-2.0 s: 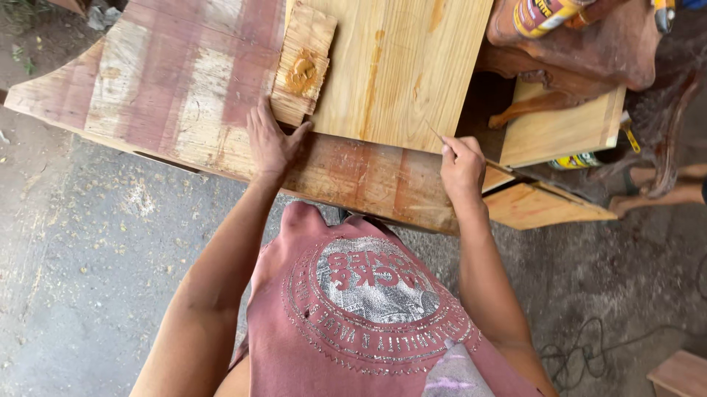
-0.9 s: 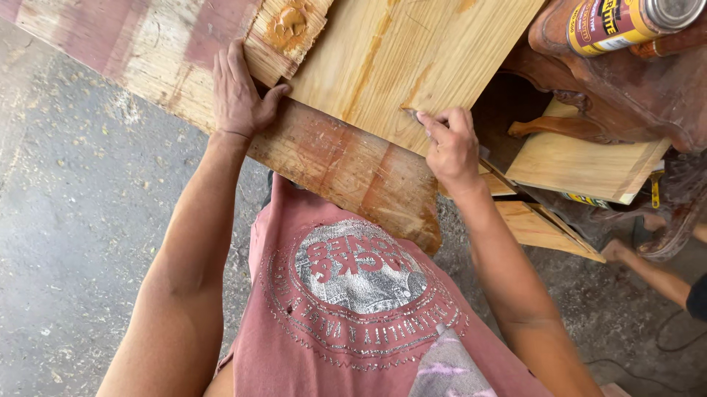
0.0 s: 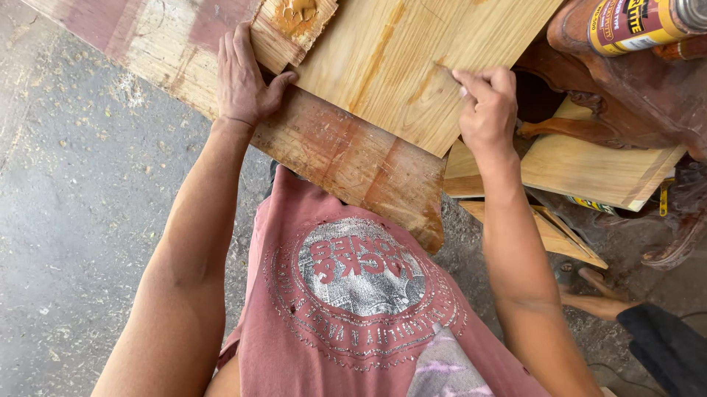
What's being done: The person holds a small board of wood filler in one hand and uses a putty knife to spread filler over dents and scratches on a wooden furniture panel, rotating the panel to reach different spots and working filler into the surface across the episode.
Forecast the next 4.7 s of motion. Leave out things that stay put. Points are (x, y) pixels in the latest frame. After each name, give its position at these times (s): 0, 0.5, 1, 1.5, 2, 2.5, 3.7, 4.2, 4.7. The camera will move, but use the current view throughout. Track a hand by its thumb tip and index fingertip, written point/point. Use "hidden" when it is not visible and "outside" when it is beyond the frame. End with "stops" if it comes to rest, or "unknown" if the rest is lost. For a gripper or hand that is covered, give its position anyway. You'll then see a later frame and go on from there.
small wooden board with filler: (294, 21) (294, 21) (294, 21) (294, 21) (294, 21) (294, 21) (263, 21) (241, 51) (245, 50)
narrow putty knife: (449, 72) (422, 112) (408, 130) (409, 130) (437, 102) (451, 81) (354, 72) (342, 79) (361, 113)
left hand: (301, 71)/(245, 7) (303, 72)/(247, 9) (300, 74)/(248, 11) (302, 70)/(250, 7) (302, 69)/(248, 6) (304, 65)/(248, 3) (233, 64)/(252, 56) (215, 89)/(242, 74) (212, 84)/(241, 75)
right hand: (455, 96)/(446, 88) (441, 120)/(428, 107) (423, 146)/(411, 131) (426, 133)/(412, 127) (441, 125)/(430, 115) (460, 92)/(445, 73) (353, 98)/(362, 70) (340, 112)/(341, 86) (357, 127)/(360, 115)

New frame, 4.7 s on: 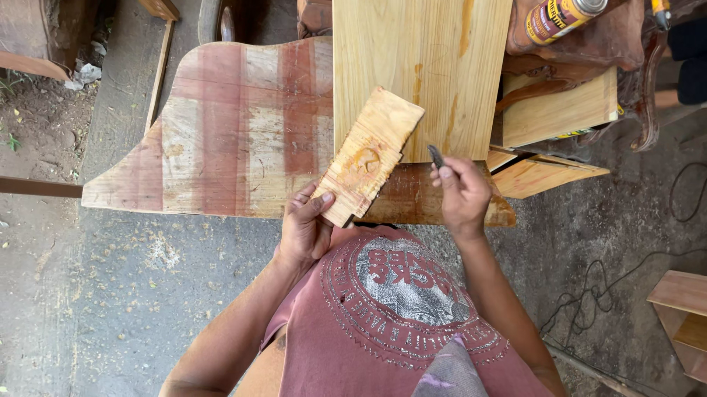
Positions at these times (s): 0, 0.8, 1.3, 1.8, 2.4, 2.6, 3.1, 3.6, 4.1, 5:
small wooden board with filler: (368, 158) (344, 164) (339, 166) (347, 166) (334, 165) (307, 149) (328, 112) (369, 169) (490, 216) (589, 44)
narrow putty knife: (436, 158) (423, 166) (407, 169) (393, 180) (416, 157) (431, 174) (424, 214) (444, 238) (517, 273) (625, 268)
left hand: (329, 194)/(337, 179) (307, 207)/(308, 182) (307, 207)/(307, 184) (313, 205)/(314, 182) (302, 201)/(304, 180) (282, 185)/(285, 169) (292, 146)/(301, 134) (336, 196)/(343, 183) (463, 242)/(464, 233) (599, 48)/(592, 48)
right hand: (438, 168)/(436, 159) (438, 181)/(438, 162) (421, 185)/(418, 163) (412, 188)/(403, 169) (433, 175)/(428, 159) (441, 187)/(439, 173) (439, 228)/(438, 216) (456, 251)/(456, 240) (521, 287)/(521, 282) (625, 281)/(621, 276)

